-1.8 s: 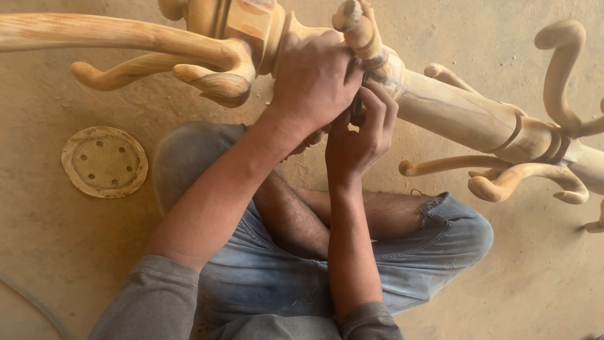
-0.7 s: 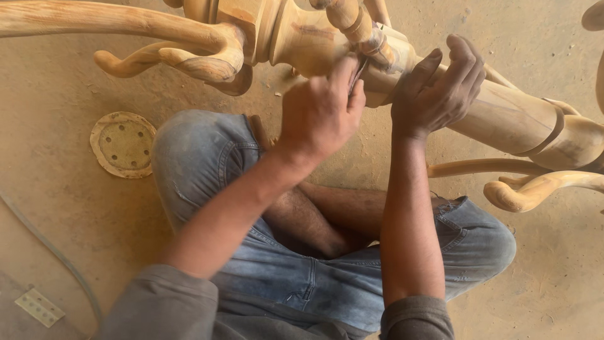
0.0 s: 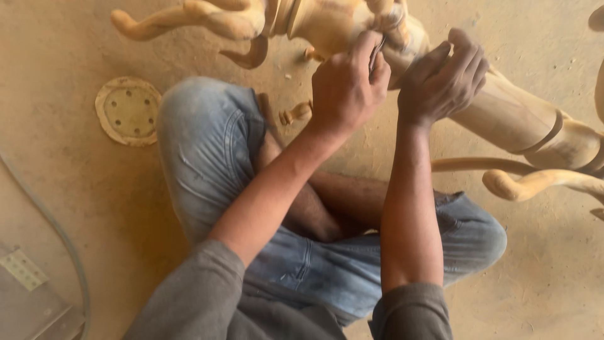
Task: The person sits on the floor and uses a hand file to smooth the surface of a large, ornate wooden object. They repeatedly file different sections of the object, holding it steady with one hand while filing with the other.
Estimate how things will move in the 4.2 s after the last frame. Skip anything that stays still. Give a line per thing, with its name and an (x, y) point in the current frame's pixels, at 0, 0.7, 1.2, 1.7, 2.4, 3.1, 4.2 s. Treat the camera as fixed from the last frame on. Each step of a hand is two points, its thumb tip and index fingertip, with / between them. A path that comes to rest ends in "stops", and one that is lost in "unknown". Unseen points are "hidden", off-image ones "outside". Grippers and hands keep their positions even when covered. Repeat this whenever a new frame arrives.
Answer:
flat hand file: (376, 55) (374, 50) (366, 46) (368, 38) (381, 48) hidden (370, 56)
left hand: (381, 50)/(378, 43) (370, 71)/(368, 49) (372, 43)/(358, 46) (373, 44)/(370, 25) (365, 85)/(371, 50) (372, 52)/(376, 31) (355, 92)/(356, 55)
right hand: (449, 45)/(452, 36) (450, 47)/(445, 46) (435, 51)/(430, 47) (432, 53)/(429, 48) (441, 52)/(435, 50) (437, 53)/(440, 44) (436, 57)/(431, 54)

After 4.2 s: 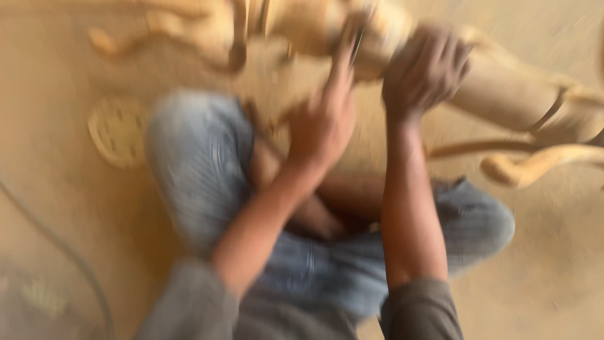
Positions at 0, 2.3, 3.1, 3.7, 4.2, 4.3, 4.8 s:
flat hand file: (355, 47) (351, 48) (342, 67) (281, 91) (310, 130) (309, 125) (332, 64)
left hand: (344, 87)/(340, 48) (336, 85)/(332, 56) (333, 99)/(326, 71) (274, 120)/(279, 99) (295, 151)/(299, 137) (297, 149)/(301, 136) (332, 89)/(327, 77)
right hand: (426, 38)/(422, 35) (421, 48)/(423, 39) (426, 46)/(425, 29) (421, 55)/(411, 57) (421, 62)/(418, 54) (422, 61)/(419, 53) (424, 47)/(421, 42)

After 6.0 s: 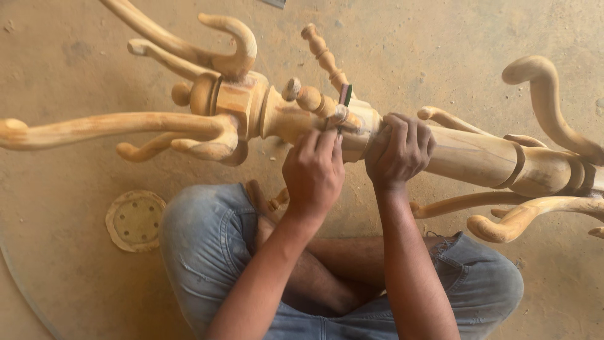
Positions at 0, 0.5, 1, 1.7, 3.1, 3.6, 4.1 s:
flat hand file: (342, 108) (343, 100) (332, 126) (336, 112) (327, 139) (323, 124) (329, 134)
left hand: (340, 129)/(335, 131) (336, 128)/(330, 130) (333, 142)/(323, 144) (335, 142)/(324, 150) (328, 155)/(322, 149) (324, 131)/(317, 131) (330, 139)/(325, 144)

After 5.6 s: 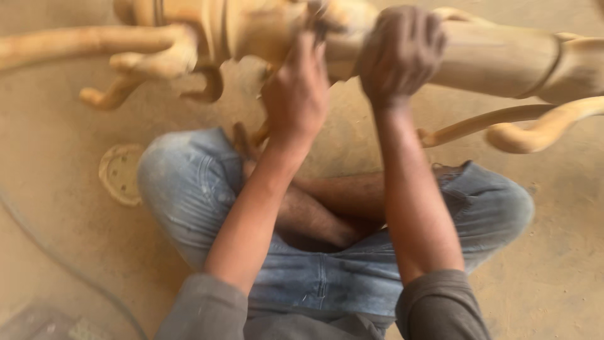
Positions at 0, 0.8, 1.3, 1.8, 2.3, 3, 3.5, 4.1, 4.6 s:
ornate wooden coat stand: (457, 55) (454, 33) (457, 28) (454, 28) (437, 35) (438, 37) (446, 34) (463, 28) (467, 24)
flat hand file: (317, 26) (316, 7) outside outside (302, 22) (310, 52) (278, 14) outside outside
left hand: (321, 40)/(313, 41) (319, 25)/(312, 32) (324, 11)/(315, 13) (314, 12)/outside (300, 34)/(295, 49) (310, 56)/(303, 63) (277, 28)/(275, 40) outside (334, 6)/outside
right hand: (388, 23)/(383, 26) outside outside outside (378, 1)/(374, 8) outside/(372, 11) outside/(376, 12) outside outside

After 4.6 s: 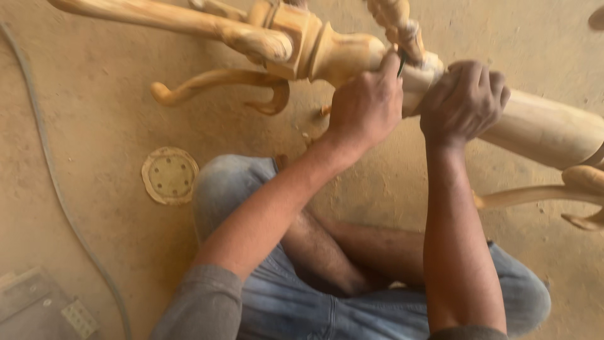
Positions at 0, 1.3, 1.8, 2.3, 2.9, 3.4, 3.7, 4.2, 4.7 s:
ornate wooden coat stand: (512, 121) (535, 118) (540, 122) (528, 136) (543, 147) (543, 156) (546, 159) (543, 159) (534, 157)
flat hand file: (400, 65) hidden hidden (359, 139) (374, 96) (409, 85) (417, 101) (416, 105) (405, 107)
left hand: (397, 79)/(390, 68) (488, 196)/(481, 192) (449, 205)/(446, 199) (343, 159)/(339, 149) (366, 110)/(360, 110) (415, 93)/(398, 83) (421, 120)/(409, 84) (417, 115)/(413, 89) (405, 111)/(402, 88)
right hand: (461, 72)/(451, 78) (478, 93)/(469, 90) (480, 94)/(470, 93) (468, 93)/(463, 94) (481, 91)/(481, 89) (477, 103)/(476, 97) (478, 104)/(476, 98) (479, 108)/(479, 109) (466, 112)/(472, 106)

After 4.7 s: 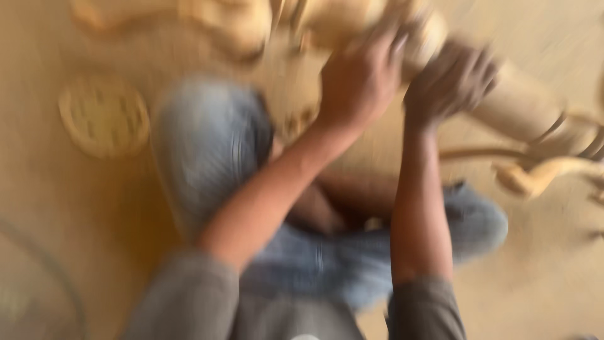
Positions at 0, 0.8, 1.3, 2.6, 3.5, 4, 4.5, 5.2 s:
ornate wooden coat stand: (505, 99) (508, 102) (510, 113) (513, 109) (512, 110) (507, 117) (519, 109) (525, 107)
flat hand file: (401, 38) (400, 28) (415, 33) (405, 31) (414, 34) (413, 30) (408, 31) (411, 35)
left hand: (401, 43)/(400, 14) (406, 43)/(397, 1) (396, 61)/(402, 43) (393, 57)/(395, 31) (408, 31)/(413, 30) (409, 36)/(414, 26) (405, 44)/(406, 28) (403, 46)/(406, 32)
right hand: (450, 51)/(455, 46) (461, 54)/(457, 45) (470, 53)/(464, 57) (469, 52)/(461, 53) (472, 58)/(464, 50) (477, 54)/(470, 44) (475, 52)/(469, 56) (480, 55)/(475, 54)

